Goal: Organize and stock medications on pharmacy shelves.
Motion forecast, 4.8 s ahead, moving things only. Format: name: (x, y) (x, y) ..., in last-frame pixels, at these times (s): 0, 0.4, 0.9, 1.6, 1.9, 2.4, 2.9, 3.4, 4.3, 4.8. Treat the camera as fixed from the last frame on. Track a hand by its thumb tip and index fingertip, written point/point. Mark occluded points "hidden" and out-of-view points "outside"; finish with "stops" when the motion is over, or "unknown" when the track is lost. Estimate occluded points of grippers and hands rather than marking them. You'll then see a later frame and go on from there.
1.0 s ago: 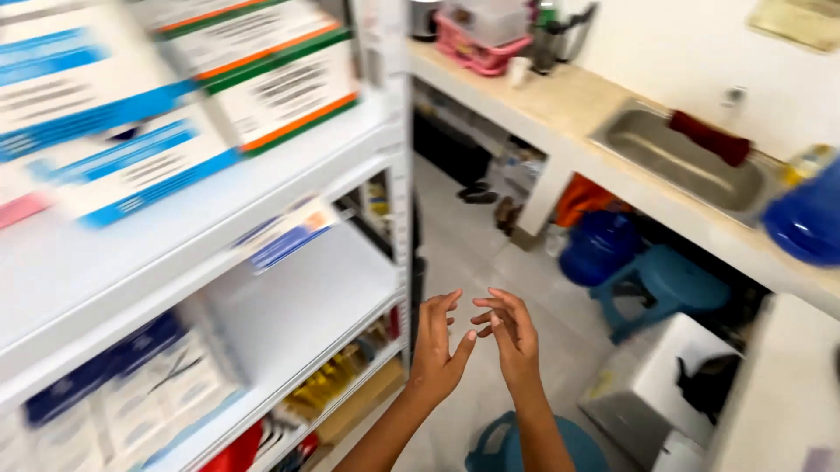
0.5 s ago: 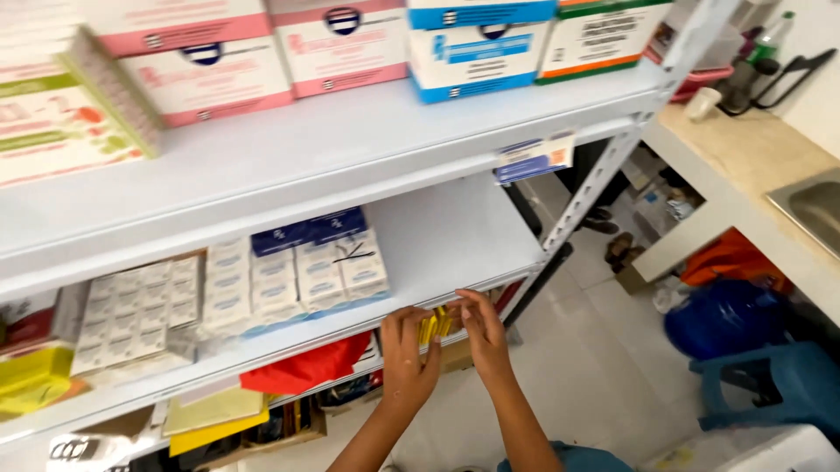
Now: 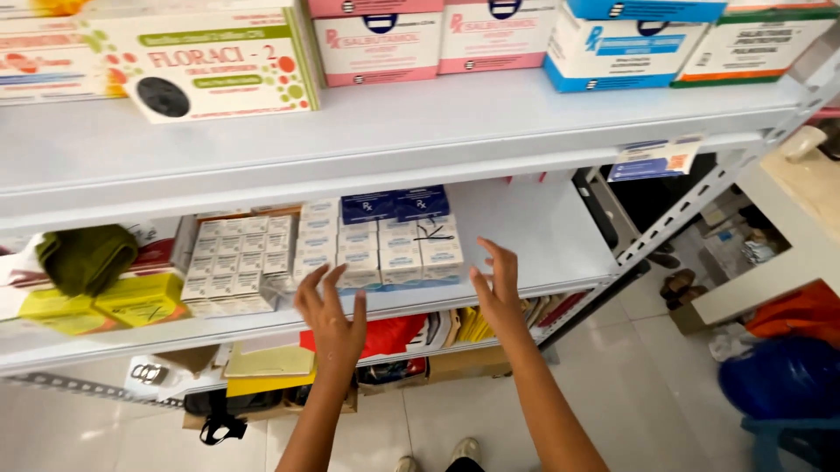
dark blue amiodarone box: (367, 207) (368, 203) (383, 227) (423, 251) (445, 249) (550, 286) (595, 281) (366, 317) hidden hidden
dark blue amiodarone box: (421, 202) (420, 197) (438, 223) (443, 243) (460, 243) (562, 300) (601, 307) (387, 344) outside outside
left hand: (362, 290)/(345, 268) (390, 246)/(368, 215) (399, 268)/(375, 233) (433, 278)/(416, 254) (456, 280)/(438, 254) (547, 294)/(527, 275) (581, 302)/(560, 285) (364, 359)/(338, 342) outside outside
right hand: (471, 269)/(478, 241) (422, 237)/(422, 208) (431, 265)/(437, 231) (466, 248)/(459, 242) (476, 244)/(486, 232) (580, 305)/(597, 290) (612, 316)/(634, 280) (402, 344)/(395, 292) outside outside

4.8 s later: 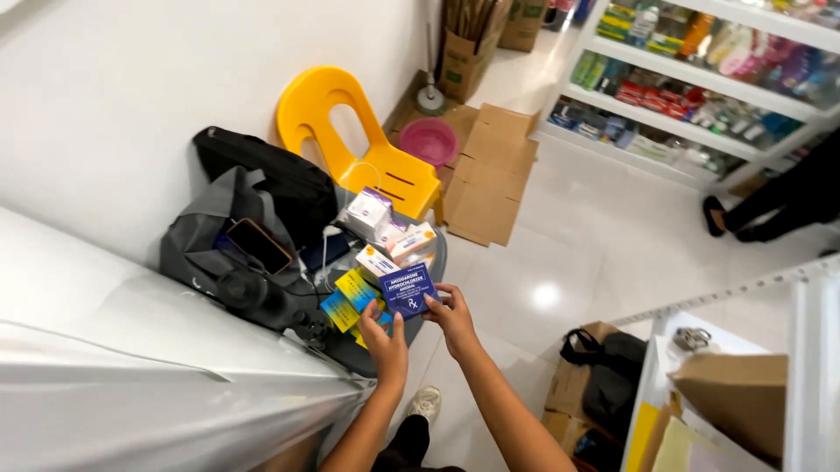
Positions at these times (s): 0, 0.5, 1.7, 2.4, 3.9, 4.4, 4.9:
dark blue amiodarone box: (408, 291) (384, 252) (443, 305) hidden hidden hidden hidden
left hand: (398, 314)/(374, 303) (394, 289)/(370, 274) (685, 435)/(690, 395) outside outside outside outside
right hand: (427, 294)/(434, 285) (398, 260)/(408, 250) (697, 441)/(703, 403) outside outside outside outside

